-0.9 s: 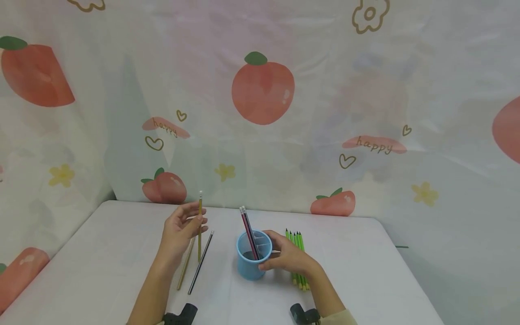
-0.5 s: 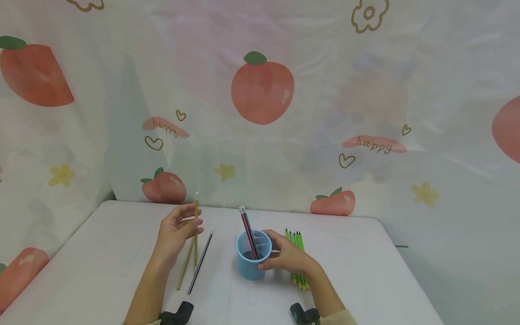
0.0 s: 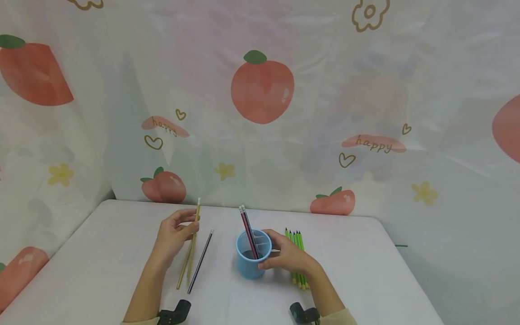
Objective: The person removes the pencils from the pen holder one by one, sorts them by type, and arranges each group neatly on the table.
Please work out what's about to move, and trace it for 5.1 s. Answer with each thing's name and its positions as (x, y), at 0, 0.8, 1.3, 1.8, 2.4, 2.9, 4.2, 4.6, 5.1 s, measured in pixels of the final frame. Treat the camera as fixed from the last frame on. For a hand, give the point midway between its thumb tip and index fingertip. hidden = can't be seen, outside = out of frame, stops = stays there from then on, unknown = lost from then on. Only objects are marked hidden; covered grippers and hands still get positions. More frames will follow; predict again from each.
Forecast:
gold pencil: (194, 236) (184, 248) (182, 252) (179, 256) (186, 253) stops
left hand: (208, 217) (199, 224) (198, 229) (196, 234) (195, 236) (201, 229) (232, 218) (240, 219) (252, 220)

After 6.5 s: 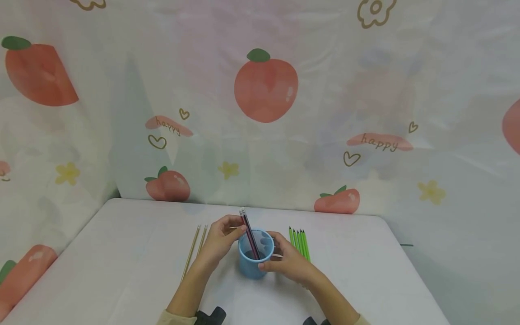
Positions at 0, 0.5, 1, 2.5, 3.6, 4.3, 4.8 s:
red pencil: (250, 237) (248, 237) (244, 235) (216, 219) (198, 226) (192, 232) (187, 235)
left hand: (255, 224) (252, 223) (249, 218) (219, 202) (209, 204) (208, 210) (204, 212)

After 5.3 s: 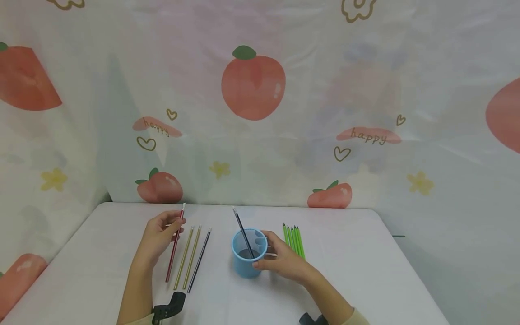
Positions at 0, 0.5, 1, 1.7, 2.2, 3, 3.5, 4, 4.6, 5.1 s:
red pencil: (175, 243) (173, 251) (174, 258) stops
dark blue pencil: (244, 234) (244, 234) (244, 234) (244, 234) (244, 234) (244, 234) (244, 234) (244, 234) (237, 237) (233, 235)
left hand: (192, 216) (193, 223) (195, 231) (193, 232) (200, 224) (229, 218) (230, 211) (240, 213) (242, 218) (238, 215)

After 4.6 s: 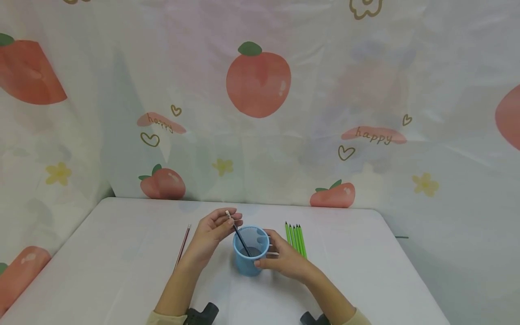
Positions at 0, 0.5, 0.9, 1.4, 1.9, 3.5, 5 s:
dark blue pencil: (239, 235) (235, 232) (231, 230) (224, 226) (216, 221) (188, 234) (179, 262)
left hand: (244, 215) (241, 213) (234, 209) (222, 204) (212, 201) (200, 204) (205, 223)

